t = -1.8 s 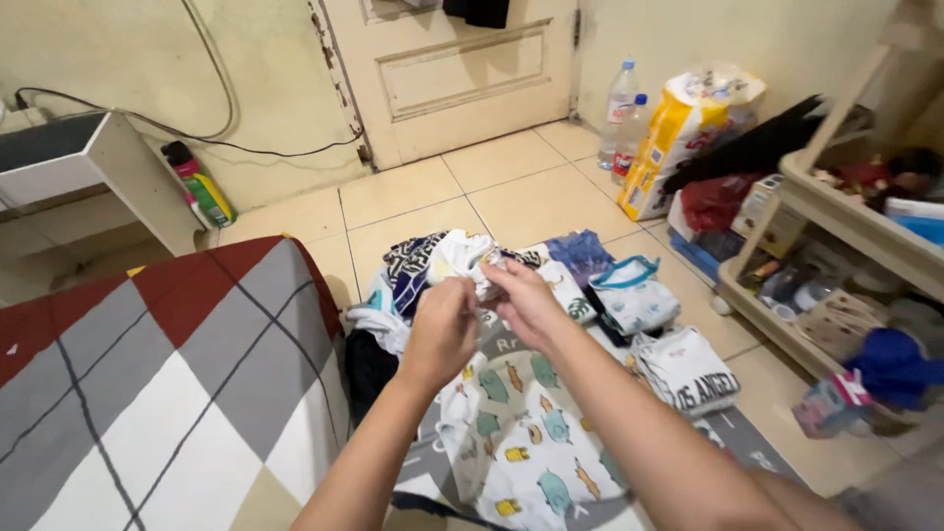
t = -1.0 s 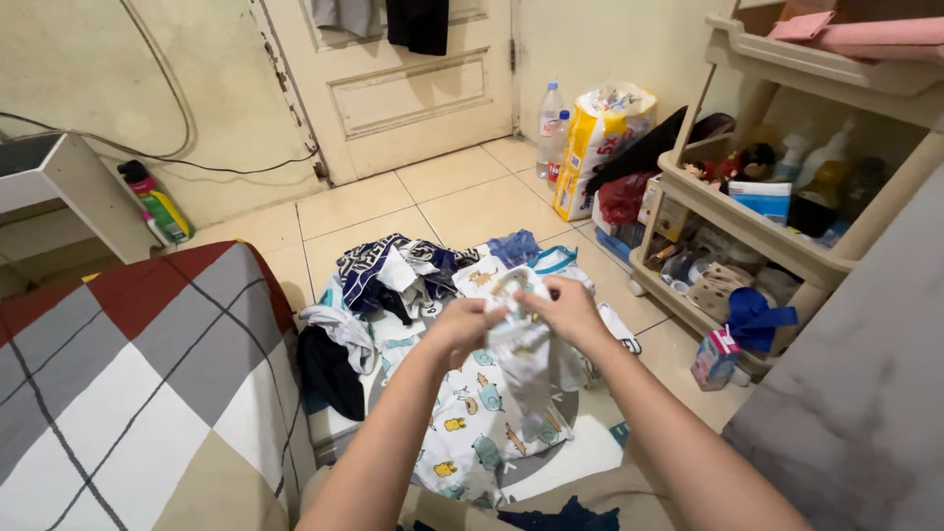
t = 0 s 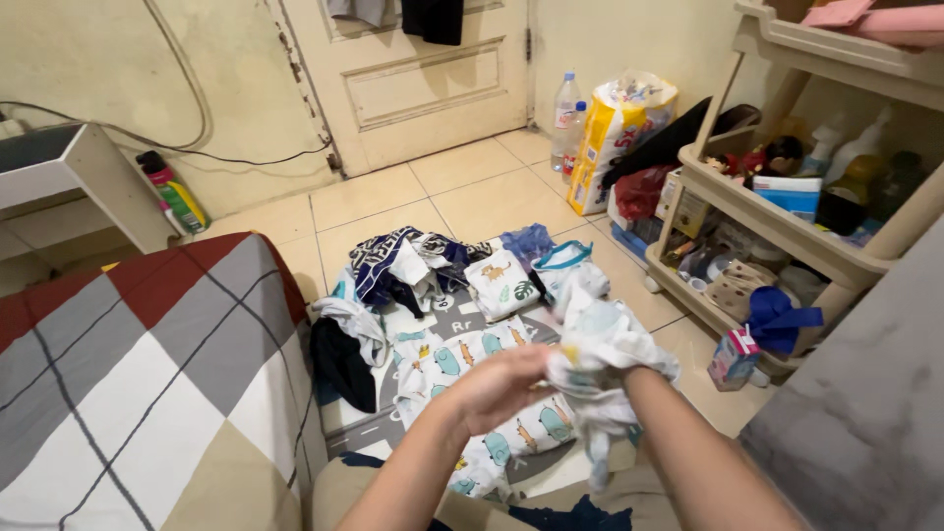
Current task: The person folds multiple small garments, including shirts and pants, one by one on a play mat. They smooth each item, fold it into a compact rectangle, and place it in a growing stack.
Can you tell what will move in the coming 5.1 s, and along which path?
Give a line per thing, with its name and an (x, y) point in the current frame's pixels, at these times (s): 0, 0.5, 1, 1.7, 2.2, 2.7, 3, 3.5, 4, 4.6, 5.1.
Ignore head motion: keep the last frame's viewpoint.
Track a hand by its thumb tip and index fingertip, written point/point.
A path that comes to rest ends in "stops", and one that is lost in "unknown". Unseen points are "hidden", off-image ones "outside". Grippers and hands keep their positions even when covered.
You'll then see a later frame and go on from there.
white animal-print shorts: (605, 354) (517, 301) (486, 287) (565, 321) (522, 250) (544, 319) (544, 335) (513, 326) (526, 323) (529, 226) (569, 294)
left hand: (550, 360)/(570, 359) (453, 273)/(471, 272) (565, 278)/(574, 275) (545, 282)/(563, 285) (442, 187)/(467, 192) (481, 264)/(484, 256) (496, 305)/(490, 297) (447, 284)/(442, 278) (506, 262)/(492, 260) (474, 184)/(472, 161) (473, 187)/(449, 180)
right hand: (575, 300)/(550, 296) (594, 285)/(596, 274) (524, 298)/(513, 290) (519, 291)/(500, 285) (623, 243)/(621, 221) (583, 271)/(561, 254) (585, 281)/(559, 272) (579, 280)/(576, 271) (605, 222)/(585, 230) (592, 182)/(615, 179) (691, 161)/(718, 161)

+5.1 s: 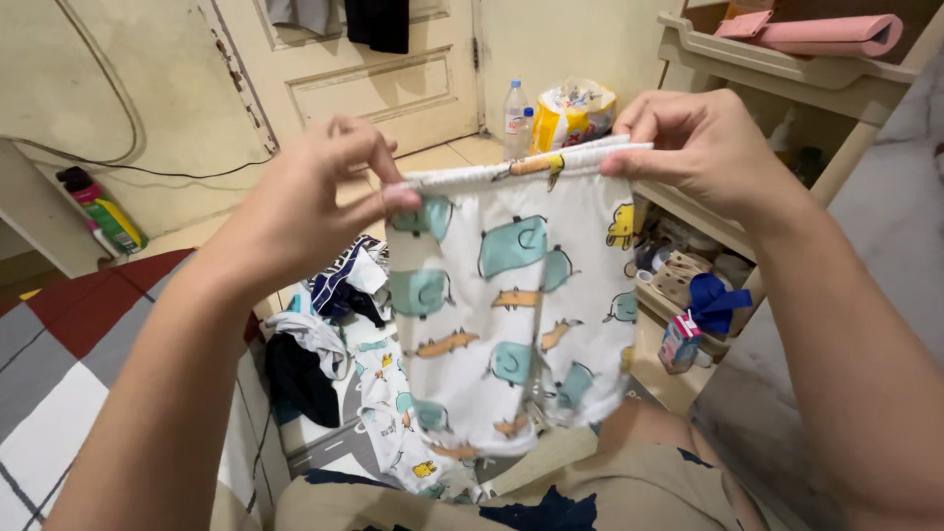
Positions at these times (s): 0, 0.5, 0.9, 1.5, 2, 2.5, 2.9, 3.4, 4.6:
white animal-print shorts: (513, 295) (450, 375) (472, 355) (486, 271) (487, 318) (449, 360) (437, 401) (441, 394) (439, 387)
white animal-print shirt: (398, 428) (398, 428) (398, 428) (398, 428) (398, 428) (398, 428) (398, 428) (399, 343) (375, 284)
left hand: (417, 199)/(394, 192) (488, 254)/(485, 260) (411, 279)/(416, 280) (493, 219)/(490, 200) (493, 273)/(460, 220) (403, 341)/(399, 342) (409, 447)/(394, 466) (427, 443)/(413, 434) (409, 404)/(406, 373)
right hand: (613, 169)/(636, 168) (503, 331)/(474, 286) (527, 253)/(518, 257) (507, 188)/(481, 204) (490, 304)/(478, 265) (505, 353)/(497, 344) (488, 391)/(489, 360) (487, 397)/(483, 386) (468, 386)/(461, 363)

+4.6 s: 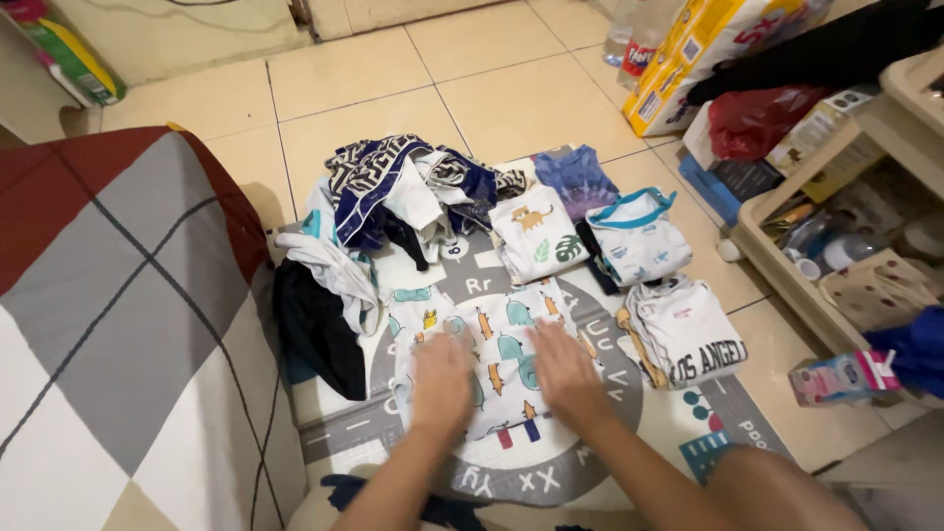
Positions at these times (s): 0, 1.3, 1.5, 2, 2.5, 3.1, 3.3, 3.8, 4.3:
white animal-print shirt: (501, 376) (504, 387) (498, 397) (502, 384) (490, 382) (447, 394) (443, 403) (416, 381) (547, 293)
left hand: (459, 367)/(459, 326) (422, 414)/(427, 398) (433, 402)/(430, 389) (469, 417)/(445, 365) (484, 357)/(487, 354) (412, 357)/(413, 364) (406, 396)/(373, 385) (382, 342)/(415, 348) (542, 252)/(538, 245)
right hand: (539, 358)/(535, 328) (574, 368)/(567, 356) (542, 365)/(533, 342) (547, 359)/(588, 339) (531, 348)/(554, 345) (428, 445)/(423, 400) (460, 396)/(482, 359) (436, 459)/(428, 420) (587, 273)/(586, 273)

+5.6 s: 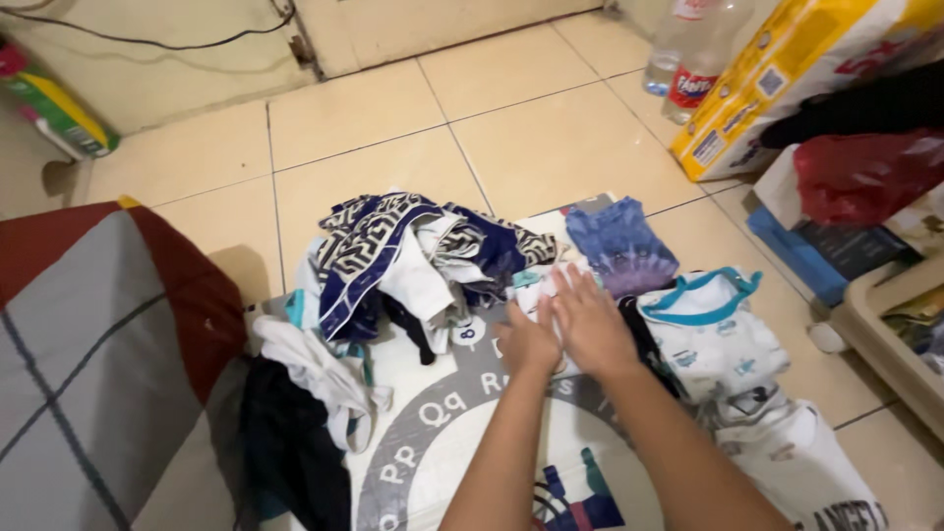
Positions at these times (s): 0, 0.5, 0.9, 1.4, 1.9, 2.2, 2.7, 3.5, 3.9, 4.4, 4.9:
white animal-print shirt: (543, 299) (541, 292) (541, 314) (607, 362) stops
white palm-tree print pants: (417, 280) (417, 280) (417, 280) (352, 241) outside outside (688, 523) outside outside outside (632, 475)
left hand: (545, 297)/(512, 303) (547, 311)/(532, 312) (476, 283)/(431, 269) (264, 142)/(270, 153) (400, 62)/(423, 185) (523, 253)/(603, 262) outside/(625, 529) outside outside outside (462, 422)/(486, 405)
right hand: (553, 303)/(555, 267) (569, 303)/(573, 266) (552, 322)/(561, 281) (526, 314)/(536, 248) (593, 434)/(584, 385) outside outside/(648, 514) (688, 508)/outside outside outside/(677, 512) (812, 450)/(799, 418)

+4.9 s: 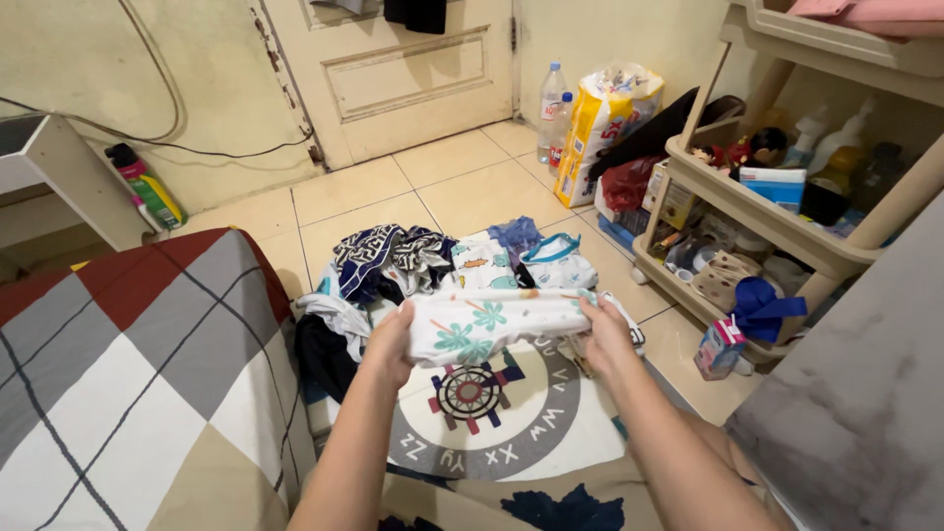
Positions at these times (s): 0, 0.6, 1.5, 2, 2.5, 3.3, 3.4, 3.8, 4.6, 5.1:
white palm-tree print pants: (494, 322) (498, 305) (540, 370) (493, 312) (506, 335) (512, 274) (515, 264) (537, 323) (498, 297) (527, 341)
left hand: (409, 306)/(424, 306) (566, 343)/(560, 345) (487, 318)/(502, 318) (456, 246)/(489, 246) (491, 314)/(460, 318) (427, 253)/(403, 241) (431, 254)/(397, 234) (441, 223)/(461, 246) (494, 231)/(508, 229) (467, 294)/(474, 277)
right hand: (578, 301)/(578, 294) (525, 327)/(495, 324) (501, 355)/(483, 358) (546, 263)/(542, 248) (554, 289)/(511, 278) (605, 218)/(598, 228) (600, 202)/(582, 207) (621, 189)/(642, 194) (521, 249)/(537, 181) (526, 295)/(514, 315)

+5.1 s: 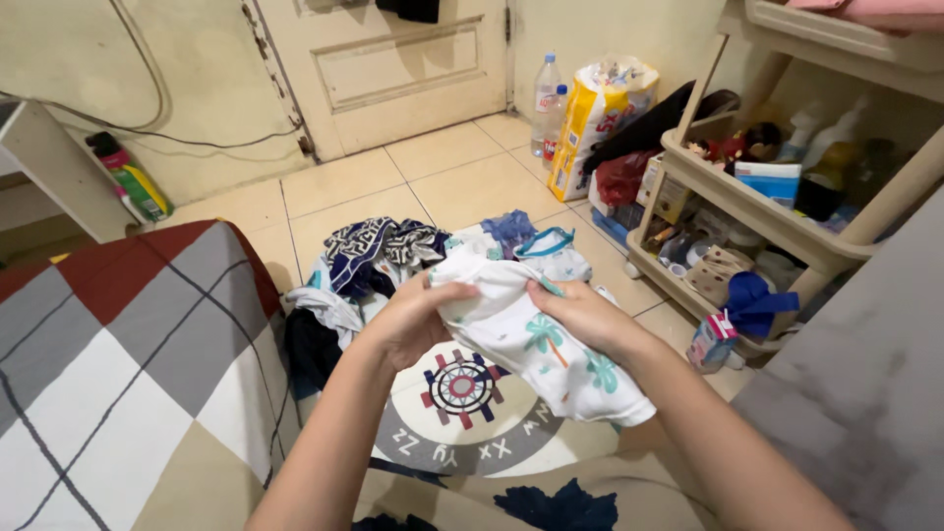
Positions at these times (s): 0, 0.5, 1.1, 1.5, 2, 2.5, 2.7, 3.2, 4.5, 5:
white palm-tree print pants: (531, 336) (537, 371) (426, 270) (502, 374) (518, 406) (491, 382) (490, 370) (460, 330) (422, 260) (496, 355)
left hand: (472, 288)/(479, 270) (469, 282)/(497, 294) (376, 253)/(429, 249) (408, 302)/(458, 307) (448, 404)/(508, 357) (422, 384)/(484, 348) (428, 368)/(486, 339) (407, 334)/(447, 304) (419, 266)/(445, 255) (482, 331)/(501, 333)
right hand: (531, 290)/(518, 309) (552, 313)/(542, 310) (519, 412)/(517, 394) (563, 377)/(539, 377) (614, 382)/(598, 360) (567, 438)/(583, 384) (557, 399)/(568, 368) (581, 358)/(586, 352) (517, 374)/(517, 370) (566, 403)/(534, 359)

